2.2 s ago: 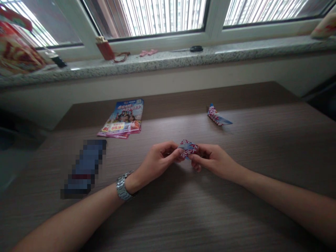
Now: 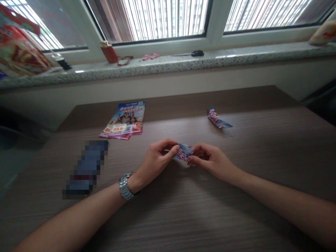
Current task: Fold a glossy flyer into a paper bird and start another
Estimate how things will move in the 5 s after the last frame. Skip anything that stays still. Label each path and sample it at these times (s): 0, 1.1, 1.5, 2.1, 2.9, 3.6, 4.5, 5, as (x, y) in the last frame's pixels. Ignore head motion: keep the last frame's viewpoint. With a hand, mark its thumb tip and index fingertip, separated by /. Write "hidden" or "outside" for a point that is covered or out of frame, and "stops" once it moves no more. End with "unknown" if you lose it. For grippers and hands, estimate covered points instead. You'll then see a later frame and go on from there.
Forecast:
folded glossy flyer origami: (184, 152) (187, 161) (187, 157) (186, 154) stops
left hand: (181, 148)/(180, 149) (185, 156)/(186, 155) (181, 150)/(181, 149) (177, 150)/(179, 147) (177, 158)/(184, 155) (180, 161)/(181, 156) (177, 160)/(175, 158) (181, 162)/(184, 155)
right hand: (188, 158)/(190, 156) (190, 154)/(191, 156) (194, 150)/(194, 150) (197, 150)/(195, 149) (196, 160)/(187, 155) (197, 158)/(193, 156) (198, 156)/(195, 155) (194, 161)/(188, 157)

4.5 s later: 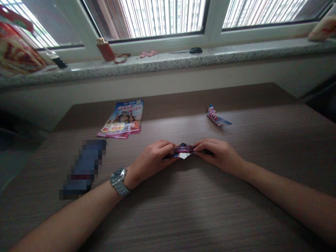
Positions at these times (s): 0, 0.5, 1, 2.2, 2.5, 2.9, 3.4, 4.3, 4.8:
left hand: (176, 158)/(174, 156) (180, 160)/(183, 154) (179, 159)/(183, 154) (181, 159)/(183, 156) (181, 158)/(183, 149) (180, 156)/(182, 154) (181, 155)/(182, 156) (178, 151)/(185, 147) (182, 157)/(186, 152)
right hand: (197, 154)/(195, 153) (194, 159)/(187, 155) (195, 158)/(190, 156) (192, 158)/(189, 156) (191, 156)/(191, 150) (191, 155)/(189, 154) (191, 155)/(189, 155) (191, 151)/(186, 147) (190, 155)/(187, 151)

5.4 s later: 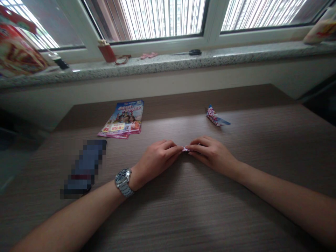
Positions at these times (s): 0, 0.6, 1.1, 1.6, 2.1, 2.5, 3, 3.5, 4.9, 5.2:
left hand: (181, 154)/(184, 151) (182, 154)/(183, 154) (184, 156)/(183, 157) (182, 154)/(184, 152) (182, 153)/(184, 153) (181, 150)/(184, 152) (180, 152)/(182, 152) (182, 154)/(182, 156) (181, 156)/(183, 157) (183, 158)/(184, 160)
right hand: (191, 154)/(186, 150) (191, 156)/(187, 155) (190, 156)/(189, 156) (192, 152)/(192, 153) (193, 151)/(192, 151) (193, 150)/(193, 150) (193, 150)/(192, 149) (191, 155)/(189, 154) (190, 157)/(188, 156) (190, 157)/(191, 160)

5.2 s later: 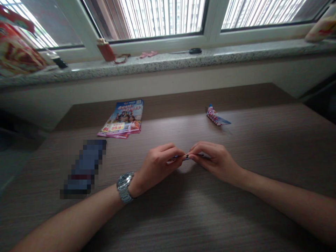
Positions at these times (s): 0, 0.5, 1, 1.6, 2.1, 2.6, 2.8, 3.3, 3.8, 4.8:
folded glossy flyer origami: (186, 157) (186, 153) (185, 149) (186, 156) (186, 153) (187, 156) (185, 153) (186, 152) (186, 148) (185, 147)
left hand: (183, 158)/(184, 160) (180, 152)/(180, 154) (178, 148)/(178, 149) (183, 154)/(181, 156) (181, 153)/(181, 152) (183, 155)/(184, 153) (180, 152)/(182, 151) (178, 152)/(181, 148) (177, 151)/(178, 150) (179, 154)/(182, 144)
right hand: (191, 157)/(191, 160) (191, 152)/(188, 152) (194, 149)/(190, 150) (189, 155)/(188, 156) (192, 151)/(190, 152) (190, 153)/(188, 155) (192, 150)/(190, 152) (194, 148)/(192, 150) (195, 149)/(192, 147) (194, 153)/(189, 145)

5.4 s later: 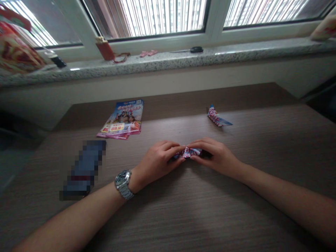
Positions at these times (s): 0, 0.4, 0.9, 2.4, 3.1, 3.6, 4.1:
folded glossy flyer origami: (187, 153) (181, 143) (187, 147) (192, 143) stops
left hand: (183, 159)/(187, 149) (179, 150)/(182, 144) (185, 155)/(190, 147) (190, 152)/(192, 145) (190, 153)/(192, 148) (188, 153)/(190, 153) (190, 154)/(191, 156)
right hand: (192, 158)/(186, 150) (200, 150)/(199, 149) (192, 155)/(189, 150) (196, 150)/(196, 147) (194, 149)/(196, 147) (194, 151)/(197, 150) (194, 153)/(198, 152)

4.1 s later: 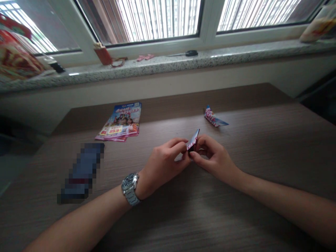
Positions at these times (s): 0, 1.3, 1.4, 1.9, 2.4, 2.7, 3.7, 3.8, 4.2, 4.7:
folded glossy flyer origami: (191, 144) (190, 144) (190, 144) (189, 140) (185, 138) (183, 139) (186, 141) (186, 141) stops
left hand: (187, 154)/(188, 156) (187, 154)/(184, 148) (186, 154)/(184, 148) (187, 148)/(183, 142) (184, 144)/(177, 130) (182, 145)/(176, 128) (176, 142)/(177, 141) stops
right hand: (192, 153)/(195, 152) (192, 154)/(199, 152) (193, 153)/(199, 152) (193, 152)/(199, 141) (191, 153)/(192, 148) (192, 150)/(193, 148) (198, 144)/(196, 144) (198, 144)/(197, 144) (199, 143)/(197, 143) (206, 134)/(205, 131)

